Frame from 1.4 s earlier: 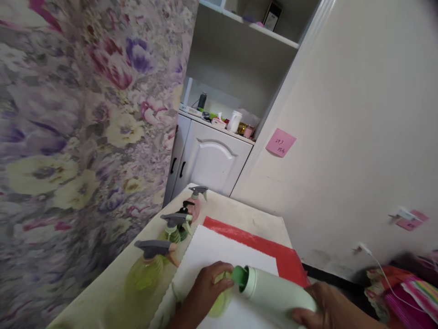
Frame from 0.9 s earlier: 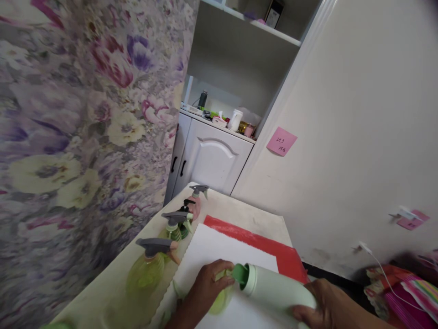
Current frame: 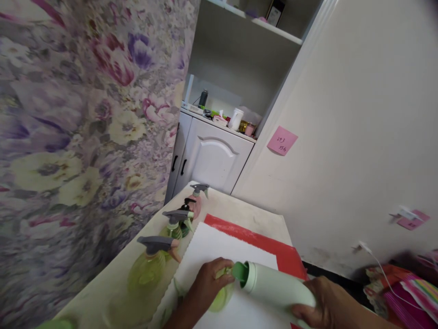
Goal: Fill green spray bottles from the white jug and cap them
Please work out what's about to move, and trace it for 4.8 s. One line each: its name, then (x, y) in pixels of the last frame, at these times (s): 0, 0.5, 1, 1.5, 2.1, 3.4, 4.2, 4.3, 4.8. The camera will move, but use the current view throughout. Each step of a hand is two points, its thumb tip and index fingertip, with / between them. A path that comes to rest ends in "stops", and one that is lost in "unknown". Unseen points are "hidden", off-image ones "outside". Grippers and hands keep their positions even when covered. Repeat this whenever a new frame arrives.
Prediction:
white detergent jug: (283, 294) (283, 293) (282, 293) (283, 293) (283, 293) (284, 293) (284, 293) (284, 294) (285, 309)
right hand: (295, 308)/(293, 295) (294, 309)/(302, 310) (292, 309)/(302, 310) (293, 309)/(302, 309) (294, 310)/(294, 300) (295, 309)/(310, 318) (295, 308)/(312, 320) (295, 309)/(311, 319) (294, 316)/outside

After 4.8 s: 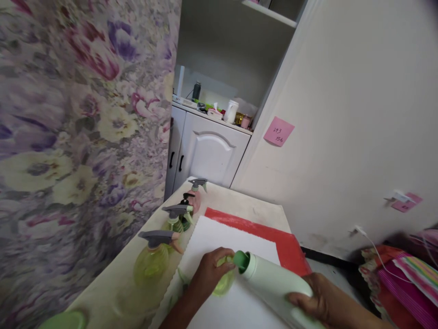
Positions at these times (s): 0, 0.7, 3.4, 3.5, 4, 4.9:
white detergent jug: (281, 289) (271, 253) (244, 233) stops
yellow-green spray bottle: (222, 278) (222, 276) outside outside outside outside
gray spray head with pale green trigger: (183, 281) (183, 281) (187, 298) (190, 298) (215, 278) (264, 311)
left hand: (233, 265)/(237, 259) (229, 266)/(235, 256) (165, 316)/(179, 299) (169, 316)/(183, 298) (227, 298)/(215, 259) outside/(258, 301)
right hand: (288, 295)/(302, 308) (299, 240)/(297, 269) outside/(245, 306) outside/(244, 306) outside/(242, 304) outside/(242, 302)

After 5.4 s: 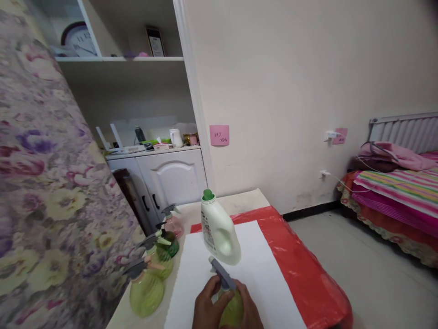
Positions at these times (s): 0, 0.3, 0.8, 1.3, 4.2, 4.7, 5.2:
yellow-green spray bottle: (231, 309) (231, 309) (231, 310) (231, 307) hidden hidden (267, 209)
gray spray head with pale green trigger: (222, 274) (221, 277) (225, 279) (225, 279) hidden hidden (271, 194)
right hand: outside/(231, 280) outside/(230, 281) outside/(230, 281) (222, 324)/(229, 280) unknown

